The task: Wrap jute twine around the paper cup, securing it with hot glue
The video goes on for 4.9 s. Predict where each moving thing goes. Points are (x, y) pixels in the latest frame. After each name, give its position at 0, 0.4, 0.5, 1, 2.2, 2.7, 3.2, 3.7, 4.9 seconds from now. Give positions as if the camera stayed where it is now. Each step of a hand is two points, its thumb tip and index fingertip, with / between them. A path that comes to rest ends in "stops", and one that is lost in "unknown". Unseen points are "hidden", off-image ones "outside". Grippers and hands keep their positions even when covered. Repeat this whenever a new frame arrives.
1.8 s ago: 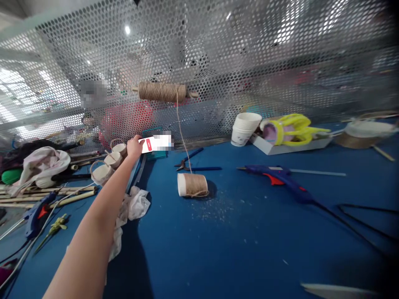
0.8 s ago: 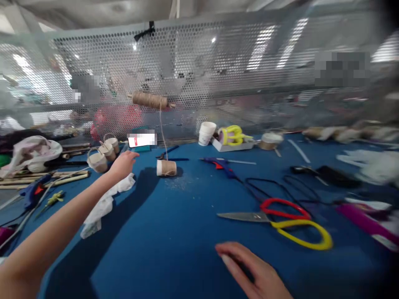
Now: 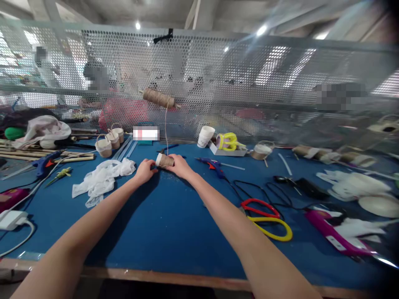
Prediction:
twine-wrapped paper cup: (165, 161) (161, 171) (157, 167) (136, 159) (166, 208) (166, 208) (169, 212) (166, 228) (168, 209)
blue hot glue gun: (213, 165) (213, 165) (213, 165) (213, 165) (213, 165) (213, 165) (213, 165) (213, 165) (224, 160)
left hand: (157, 167)/(156, 162) (154, 173)/(154, 175) (151, 171)/(151, 173) (135, 163)/(130, 167) unknown
right hand: (165, 160)/(164, 156) (178, 175)/(175, 174) (178, 175)/(176, 176) (177, 176)/(172, 178) unknown

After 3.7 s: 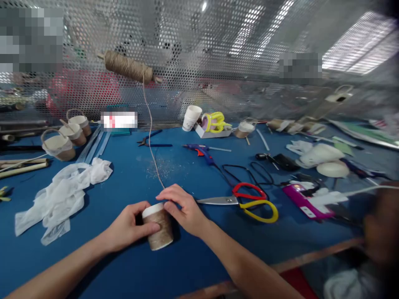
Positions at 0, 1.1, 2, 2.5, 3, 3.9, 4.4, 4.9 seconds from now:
twine-wrapped paper cup: (158, 227) (159, 218) (171, 215) (171, 215) (155, 218) (156, 224) (155, 220) (149, 212)
blue hot glue gun: (201, 152) (221, 150) (296, 85) (284, 115) (194, 178) (196, 187) (199, 188) (190, 203)
scissors with red and yellow handles: (240, 202) (240, 202) (246, 201) (209, 183) (191, 185) stops
left hand: (162, 223)/(153, 220) (149, 225)/(158, 203) (235, 211)/(237, 194) (190, 182)/(191, 168) (149, 216)/(144, 212) (152, 224)/(146, 200) (151, 225)/(152, 201) (146, 217)/(145, 195)
right hand: (162, 203)/(157, 204) (205, 157)/(206, 158) (272, 98)/(272, 99) (260, 123)/(260, 124) (179, 190)/(179, 190) (182, 201)/(183, 202) (187, 200)/(188, 205) (182, 218)/(188, 219)

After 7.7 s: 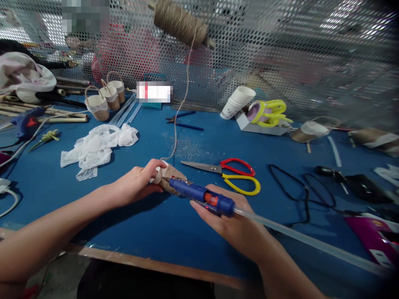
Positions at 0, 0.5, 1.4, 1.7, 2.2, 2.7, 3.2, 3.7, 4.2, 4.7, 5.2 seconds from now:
blue hot glue gun: (203, 196) (203, 192) (202, 196) (203, 196) (205, 191) (201, 198) (202, 193) (202, 189) (203, 191) (205, 187) (208, 184)
left hand: (159, 188)/(165, 169) (158, 187)/(164, 167) (157, 188)/(164, 168) (157, 187)/(165, 169) (157, 186)/(166, 169) (157, 188)/(166, 168) (156, 188)/(165, 161) (155, 188)/(166, 161) (155, 187)/(167, 161) (155, 188)/(166, 156) (157, 189)/(164, 156)
right hand: (194, 199)/(204, 206) (195, 198)/(204, 205) (193, 200)/(204, 207) (194, 198)/(205, 205) (195, 197)/(206, 205) (193, 202)/(204, 209) (193, 198)/(204, 205) (194, 194)/(207, 203) (195, 195)/(206, 203) (198, 193)/(202, 201) (200, 192)/(196, 196)

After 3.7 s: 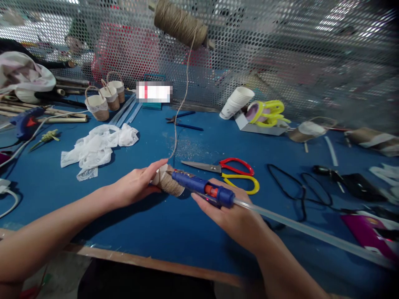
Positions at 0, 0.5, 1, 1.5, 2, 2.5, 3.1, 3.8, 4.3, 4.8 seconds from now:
blue hot glue gun: (203, 189) (203, 191) (206, 187) (208, 184) (210, 182) (205, 185) (202, 192) (206, 187) (206, 188) (203, 192)
right hand: (195, 194)/(208, 202) (196, 194)/(206, 202) (199, 193)/(203, 201) (201, 192)/(197, 196) (201, 193)/(199, 203) (199, 197)/(193, 196) (195, 196)/(201, 201) (200, 193)/(201, 196) (200, 195)/(196, 193) (196, 198)/(199, 199)

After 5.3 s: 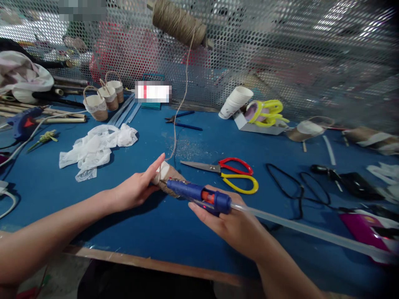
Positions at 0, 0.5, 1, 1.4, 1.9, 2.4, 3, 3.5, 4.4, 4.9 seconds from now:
blue hot glue gun: (199, 195) (206, 183) (205, 189) (205, 186) (207, 182) (203, 189) (203, 191) (211, 179) (232, 160) (232, 138)
scissors with red and yellow handles: (222, 171) (222, 171) (222, 171) (222, 171) (222, 171) (222, 171) (222, 171) (222, 171) (222, 171) (216, 146)
right hand: (194, 201)/(198, 207) (206, 196)/(189, 196) (197, 199)/(197, 196) (197, 198)/(197, 204) (196, 193)/(192, 195) (195, 198)/(192, 196) (195, 201)/(193, 197) (199, 189)/(199, 192) (222, 158)/(218, 157) (222, 140)/(221, 146)

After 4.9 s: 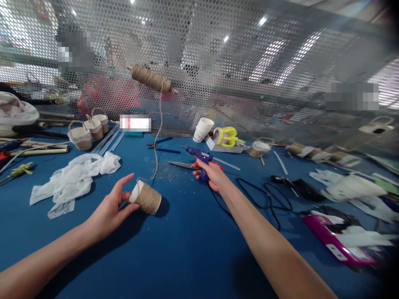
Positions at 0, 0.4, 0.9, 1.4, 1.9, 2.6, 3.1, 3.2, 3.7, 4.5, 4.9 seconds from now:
twine-wrapped paper cup: (146, 198) (144, 197) (147, 197) (156, 222) (153, 216) (154, 214) (158, 202) (158, 199) (158, 204) (151, 198) (151, 200)
blue hot glue gun: (201, 159) (200, 183) (197, 189) (200, 192) (200, 192) (200, 192) (200, 192) (200, 192) (200, 192) (204, 187) (206, 159)
scissors with red and yellow handles: (190, 166) (199, 169) stops
strand of jute twine: (156, 136) (156, 136) (156, 136) (150, 143) (156, 144) (154, 142) (152, 138) stops
left hand: (137, 201)/(134, 175) (138, 201)/(133, 191) (140, 204)/(140, 205) (145, 226)/(147, 228) (145, 216)/(141, 218) (144, 217)/(141, 219) (152, 219)/(154, 204) (154, 211)/(156, 201) (159, 209)/(153, 205) (152, 202)/(149, 199) (153, 203)/(149, 200)
right hand: (194, 161)/(195, 166) (201, 189)/(205, 198) (192, 181)/(193, 189) (154, 187)/(151, 192) (161, 185)/(162, 186) (158, 186)/(162, 190) (161, 181)/(162, 186) (161, 181)/(162, 186) (163, 177)/(163, 175) (211, 197)/(211, 183) (205, 166)/(207, 166)

